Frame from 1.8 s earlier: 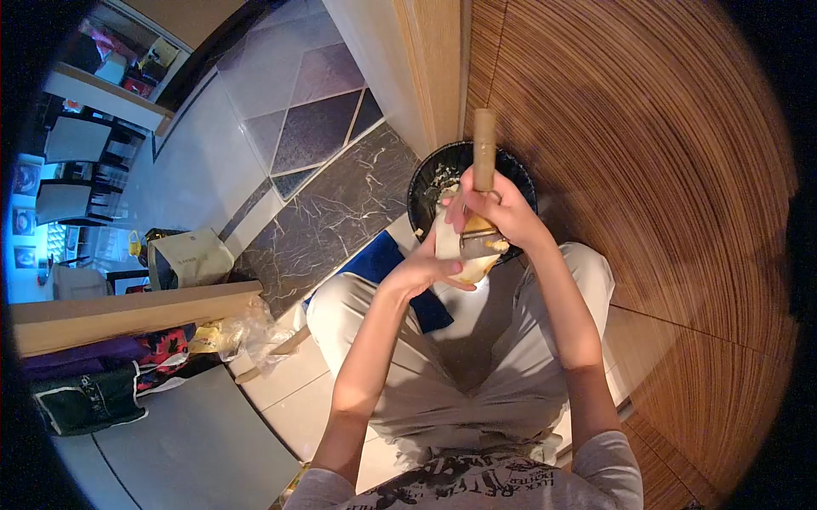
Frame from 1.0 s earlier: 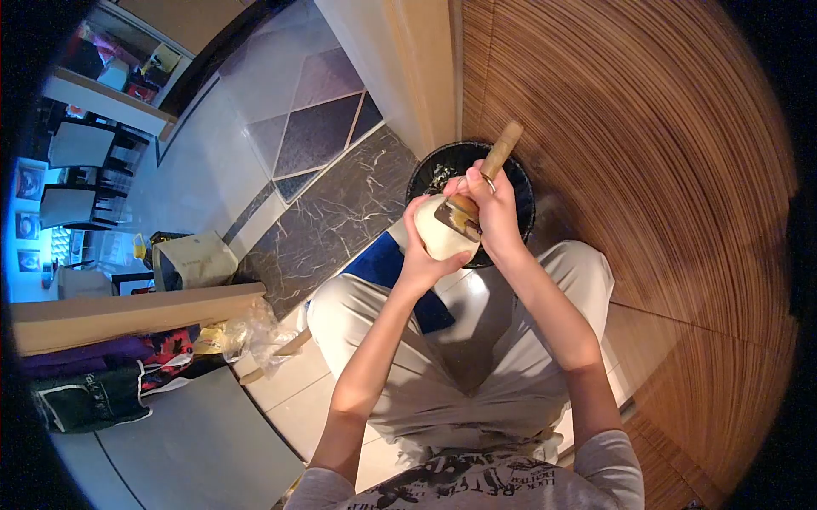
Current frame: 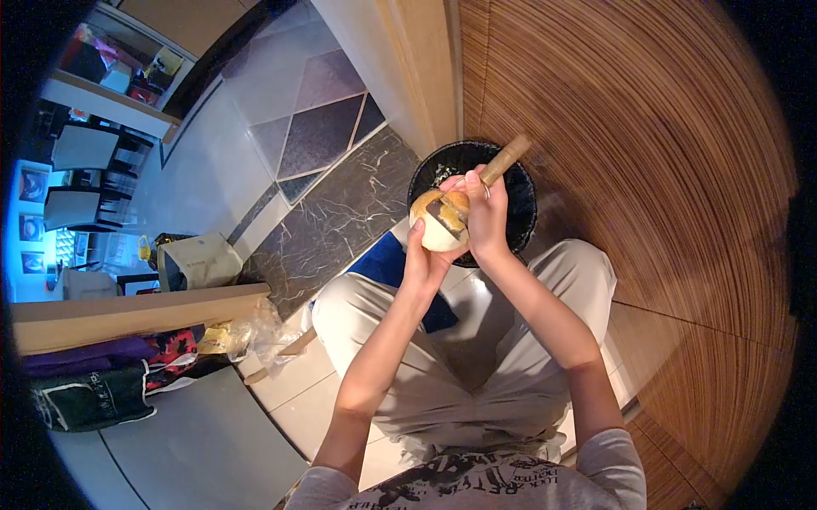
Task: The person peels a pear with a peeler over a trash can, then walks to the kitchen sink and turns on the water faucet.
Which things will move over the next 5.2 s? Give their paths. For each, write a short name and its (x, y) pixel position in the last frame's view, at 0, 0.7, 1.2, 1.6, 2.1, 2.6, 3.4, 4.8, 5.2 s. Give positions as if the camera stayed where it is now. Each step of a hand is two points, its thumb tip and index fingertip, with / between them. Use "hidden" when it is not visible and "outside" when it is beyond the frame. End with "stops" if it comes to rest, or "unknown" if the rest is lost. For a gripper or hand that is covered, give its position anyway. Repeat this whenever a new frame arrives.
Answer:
partly peeled yellow pear: (440, 221) (456, 238) (442, 223) (438, 211) (401, 202) (449, 208) (450, 238) (437, 223) (401, 206)
wooden-handled metal peeler: (483, 182) (469, 180) (475, 176) (500, 170) (478, 187) (490, 172) (467, 183) (484, 184) (462, 177)
left hand: (420, 216)/(442, 194) (426, 208)/(458, 204) (414, 214)/(423, 190) (410, 211)/(416, 186) (371, 204)/(373, 181) (411, 208)/(430, 183) (428, 207)/(455, 195) (420, 222)/(419, 190) (375, 214)/(391, 188)
right hand: (472, 171)/(472, 172) (456, 184)/(455, 179) (464, 165)/(460, 167) (498, 154)/(491, 156) (480, 168)/(473, 155) (493, 158)/(481, 162) (440, 197)/(449, 177) (466, 173)/(456, 180) (469, 156)/(443, 163)

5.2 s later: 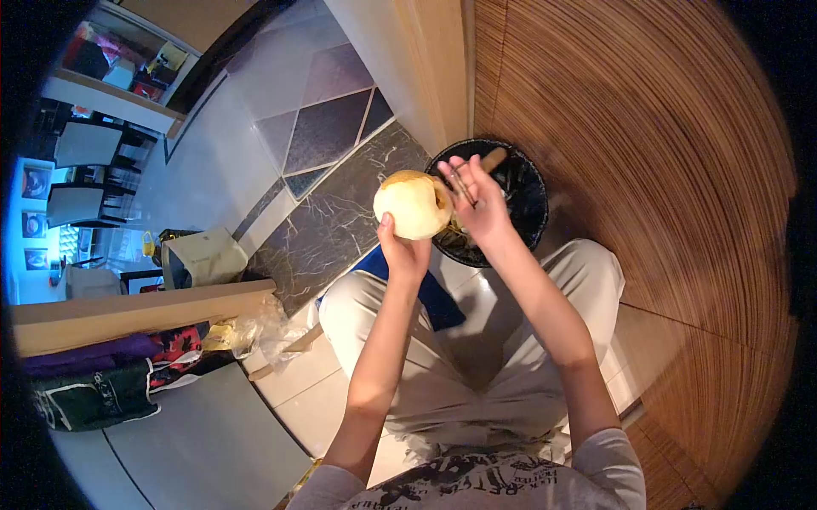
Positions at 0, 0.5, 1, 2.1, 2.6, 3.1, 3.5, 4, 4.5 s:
partly peeled yellow pear: (412, 205) (446, 224) (444, 229) (439, 220) (448, 228) (445, 230) (442, 224) (458, 230) (453, 232)
wooden-handled metal peeler: (475, 176) (478, 167) (462, 178) (483, 160) (474, 161) (469, 170) (475, 164) (481, 160) (474, 164)
left hand: (386, 214)/(402, 187) (405, 200)/(450, 196) (410, 201)/(450, 201) (402, 199)/(447, 196) (410, 209)/(446, 201) (411, 203)/(449, 197) (413, 221)/(438, 188) (418, 213)/(456, 208) (424, 227)/(450, 208)
right hand: (482, 155)/(456, 161) (467, 166)/(463, 167) (444, 185)/(445, 178) (473, 159)/(465, 164) (465, 152)/(459, 159) (455, 173)/(453, 173) (467, 152)/(456, 161) (475, 150)/(468, 162) (463, 161)/(458, 164)

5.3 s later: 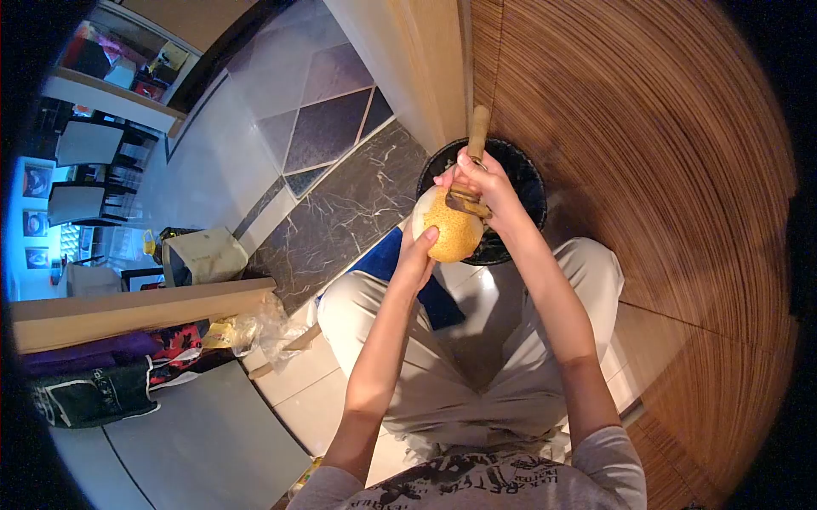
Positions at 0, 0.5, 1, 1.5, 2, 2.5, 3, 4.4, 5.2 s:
partly peeled yellow pear: (448, 224) (448, 224) (443, 219) (420, 206) (415, 212) (406, 203) (451, 212) (451, 235) (443, 214)
wooden-handled metal peeler: (474, 161) (464, 167) (473, 170) (486, 155) (505, 171) (505, 160) (490, 163) (487, 188) (489, 172)
left hand: (433, 228)/(438, 203) (427, 214)/(440, 199) (426, 216)/(434, 197) (397, 214)/(415, 189) (446, 242)/(378, 195) (367, 193)/(412, 178) (430, 207)/(458, 198) (463, 255)/(426, 199) (464, 223)/(416, 192)
right hand: (461, 153)/(454, 159) (448, 171)/(447, 171) (462, 158)/(451, 169) (481, 150)/(480, 149) (485, 155)/(480, 143) (492, 154)/(487, 154) (486, 150)/(476, 156) (470, 179)/(469, 181) (479, 161)/(477, 165)

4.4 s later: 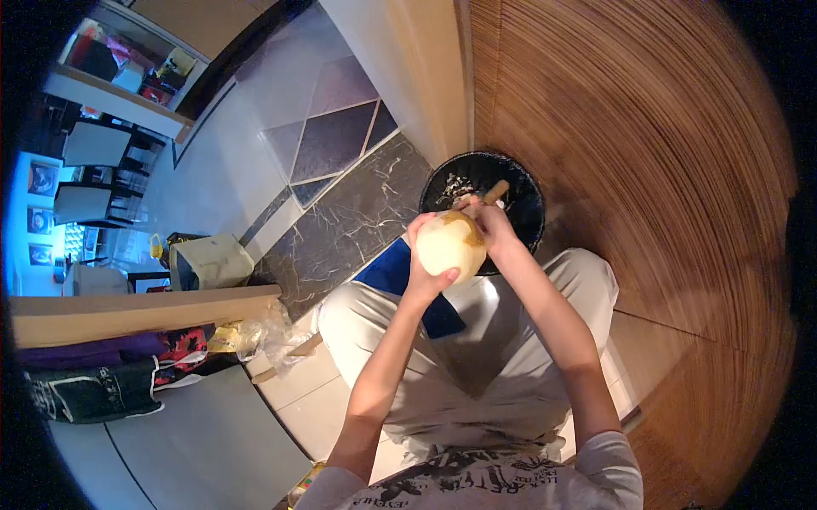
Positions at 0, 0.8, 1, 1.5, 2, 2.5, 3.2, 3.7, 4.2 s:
partly peeled yellow pear: (451, 246) (444, 226) (441, 227) (449, 231) (457, 230) (463, 237) (452, 226) (450, 232) (456, 236)
wooden-handled metal peeler: (486, 201) (488, 186) (489, 191) (477, 181) (484, 181) (486, 170) (472, 175) (476, 183) (470, 179)
left hand: (462, 265)/(428, 212) (464, 235)/(419, 205) (457, 235)/(416, 206) (433, 226)/(446, 210) (419, 208)/(456, 204) (455, 244)/(452, 215) (447, 228)/(436, 202) (450, 235)/(438, 213) (459, 244)/(434, 208)
right hand: (470, 192)/(470, 195) (478, 177)/(476, 180) (481, 180)/(474, 184) (473, 170)/(467, 172) (475, 170)/(473, 171) (478, 163)/(470, 161) (459, 169)/(460, 166) stops

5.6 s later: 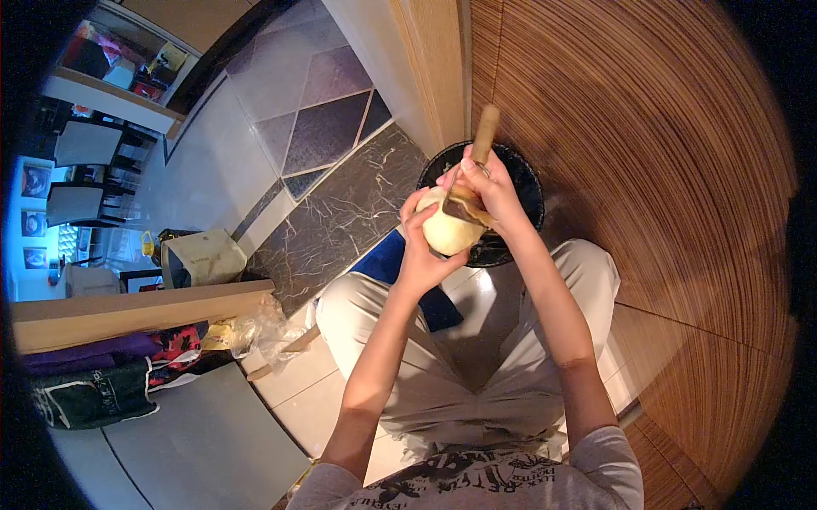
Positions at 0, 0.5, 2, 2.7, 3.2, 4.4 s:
partly peeled yellow pear: (451, 221) (453, 224) (425, 211) (467, 224) (457, 226) (444, 223)
wooden-handled metal peeler: (477, 163) (479, 168) (501, 156) (493, 167) (473, 192) (487, 163)
left hand: (465, 246)/(434, 203) (469, 251)/(439, 209) (390, 202)/(423, 186) (455, 221)/(444, 199) (433, 205)/(457, 196) (440, 215)/(424, 211)
right hand: (465, 157)/(463, 157) (464, 159)/(466, 158) (501, 157)/(494, 134) (491, 152)/(480, 162) (446, 202)/(456, 183) (479, 148)/(476, 154)

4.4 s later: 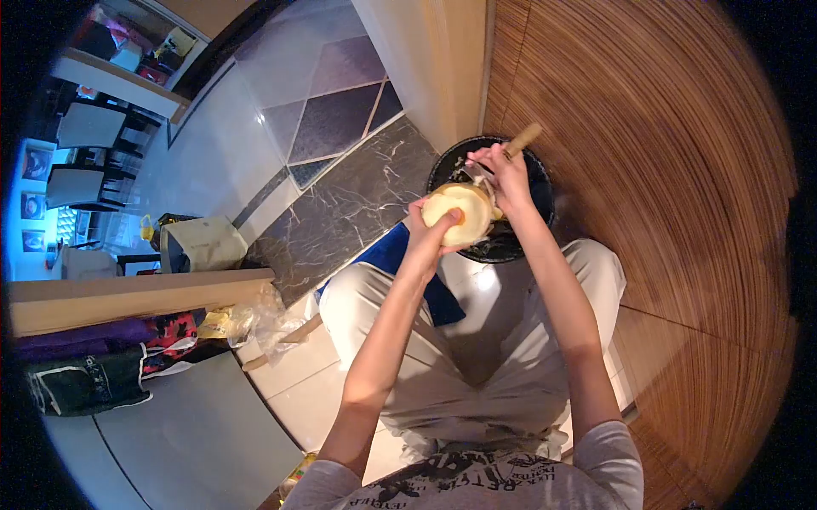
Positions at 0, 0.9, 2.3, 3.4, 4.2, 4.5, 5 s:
partly peeled yellow pear: (457, 215) (429, 200) (405, 184) (449, 202) (458, 210) (464, 212) (454, 209)
wooden-handled metal peeler: (502, 158) (503, 164) (497, 161) (509, 156) (494, 162) (508, 158) (475, 163)
left hand: (455, 207)/(437, 202) (432, 204)/(401, 179) (378, 182)/(395, 168) (421, 188)/(448, 178) (432, 196)/(457, 191) (443, 200)/(459, 194) (429, 194)/(453, 189)
right hand: (495, 142)/(492, 148) (499, 151)/(498, 156) (483, 168)/(484, 162) (496, 144)/(488, 139) (489, 149)/(481, 152) (509, 142)/(486, 147) (465, 156)/(457, 163)

